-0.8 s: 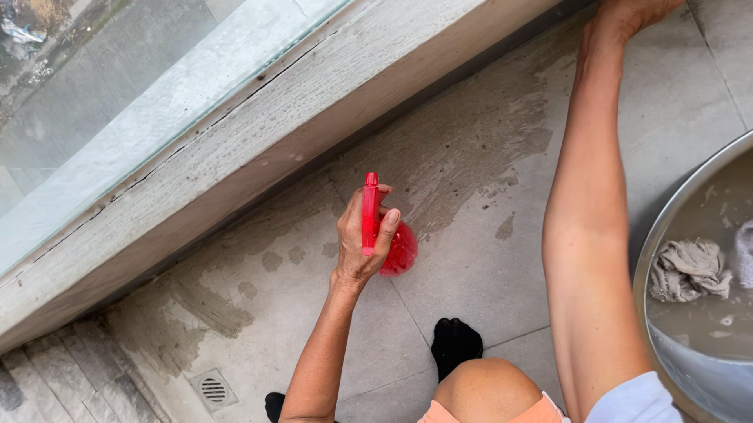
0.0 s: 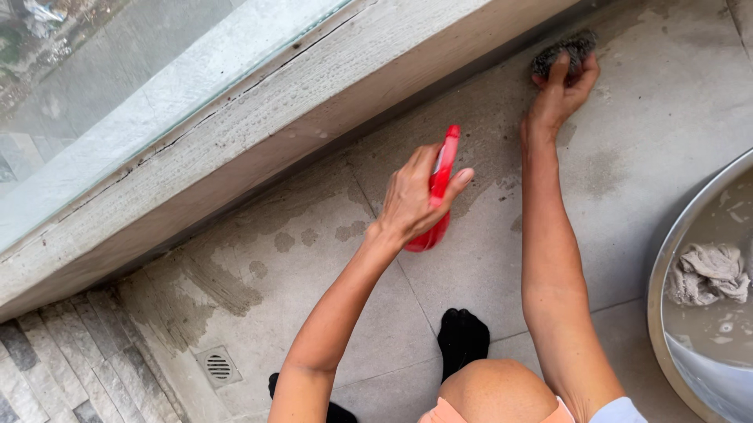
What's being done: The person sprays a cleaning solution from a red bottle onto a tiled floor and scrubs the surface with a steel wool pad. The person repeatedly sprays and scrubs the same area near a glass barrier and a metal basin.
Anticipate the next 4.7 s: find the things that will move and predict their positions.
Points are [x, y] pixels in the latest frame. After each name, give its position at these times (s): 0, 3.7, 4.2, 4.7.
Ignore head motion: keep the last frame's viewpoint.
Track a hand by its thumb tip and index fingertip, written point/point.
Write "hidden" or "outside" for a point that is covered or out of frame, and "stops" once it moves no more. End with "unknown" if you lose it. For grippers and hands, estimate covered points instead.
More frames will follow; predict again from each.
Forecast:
red spray bottle: [434, 206] [386, 235] [386, 241] [390, 241]
steel wool pad: [562, 56] [405, 16] [406, 26] outside
left hand: [469, 176]/[444, 155] [390, 201]/[370, 190] [392, 209]/[375, 198] [394, 208]/[377, 196]
right hand: [564, 57]/[582, 48] [418, 15]/[390, 15] [422, 34]/[391, 10] [462, 45]/[468, 36]

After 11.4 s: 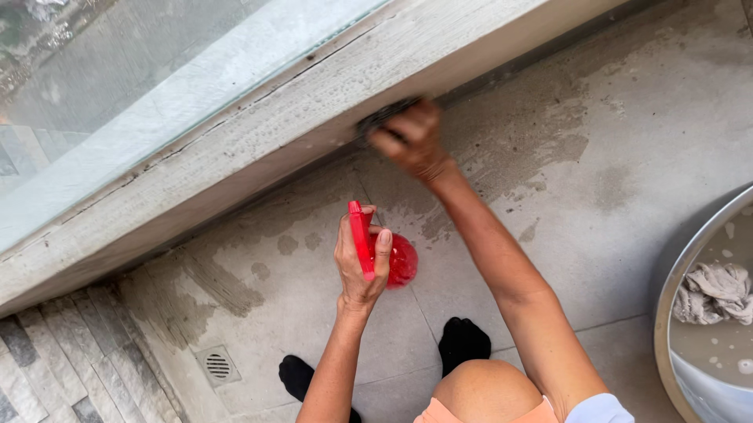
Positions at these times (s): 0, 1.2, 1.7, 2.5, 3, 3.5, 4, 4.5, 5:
red spray bottle: [386, 251] [389, 250] [391, 249] [396, 249] [390, 251] [392, 252] [387, 261] [375, 274] [383, 278]
steel wool pad: [386, 120] [457, 56] outside [517, 60] [437, 100] [483, 83] [581, 45] [495, 83] [516, 155]
left hand: [385, 225]/[367, 206] [390, 227]/[375, 211] [395, 226]/[379, 206] [400, 227]/[384, 207] [394, 228]/[380, 208] [395, 231]/[380, 210] [394, 233]/[379, 216] [385, 243]/[368, 223] [394, 244]/[382, 251]
right hand: [392, 118]/[399, 124] [482, 55]/[496, 43] outside [517, 57]/[543, 44] [453, 93]/[461, 93] [485, 84]/[493, 86] [575, 40]/[592, 35] [492, 84]/[518, 71] [515, 155]/[532, 146]

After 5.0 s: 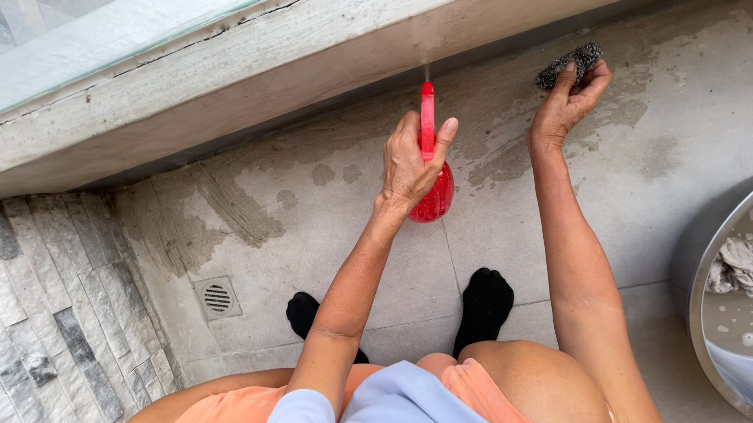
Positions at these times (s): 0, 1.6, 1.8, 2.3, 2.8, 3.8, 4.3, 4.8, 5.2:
red spray bottle: [432, 170] [463, 141] [467, 137] [471, 137] [457, 154] [461, 159] [465, 155] [473, 144] [481, 134]
steel wool pad: [568, 67] hidden outside outside [673, 12] outside [644, 0] outside outside
left hand: [454, 127]/[431, 143] [480, 101]/[459, 90] [488, 100]/[465, 91] [497, 102]/[473, 91] [487, 119]/[458, 122] [494, 127]/[469, 127] [497, 124]/[473, 117] [503, 107]/[474, 101] [509, 99]/[483, 86]

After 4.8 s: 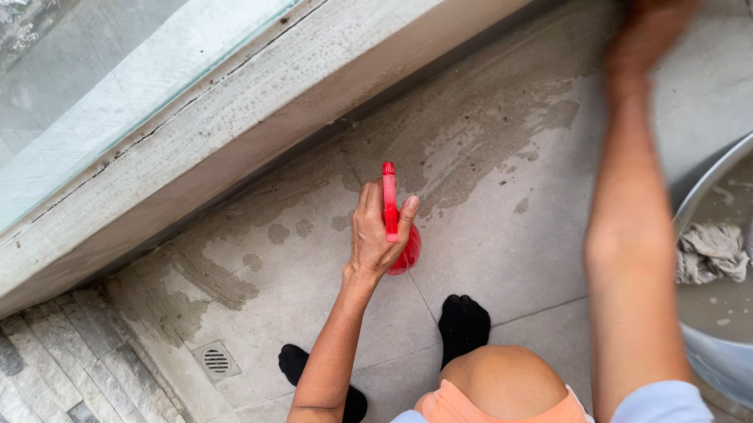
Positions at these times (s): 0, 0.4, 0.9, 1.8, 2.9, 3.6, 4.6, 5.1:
red spray bottle: [399, 233] [403, 224] [408, 234] [277, 293] [222, 328] [210, 338] [165, 363] [153, 375]
steel wool pad: [505, 58] [481, 55] [524, 36] [459, 82] [259, 204] [254, 203] [222, 214] [171, 242]
left hand: [415, 198]/[395, 190] [418, 193]/[398, 178] [427, 201]/[406, 191] [297, 271]/[287, 244] [231, 298]/[230, 290] [209, 309]/[218, 307] [149, 340]/[161, 329] [130, 352]/[147, 349]
right hand: [599, 11]/[599, 0] [475, 66]/[472, 74] [543, 39]/[574, 14] [476, 113]/[453, 96] [267, 219]/[256, 217] [262, 226]/[253, 223] [235, 219]/[214, 219] [189, 247]/[170, 251]

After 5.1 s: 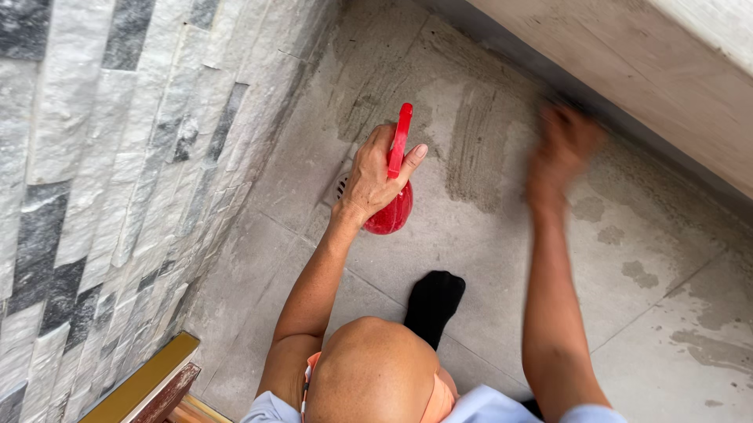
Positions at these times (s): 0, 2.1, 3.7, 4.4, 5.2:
red spray bottle: [392, 188] [415, 183] [608, 374] [601, 373] [622, 385]
steel wool pad: [562, 109] [674, 184] hidden outside hidden
left hand: [425, 149]/[405, 149] [456, 144]/[434, 132] [664, 389]/[632, 359] [660, 385]/[626, 355] [665, 383]/[653, 352]
right hand: [557, 137]/[544, 111] [657, 182]/[660, 186] unknown

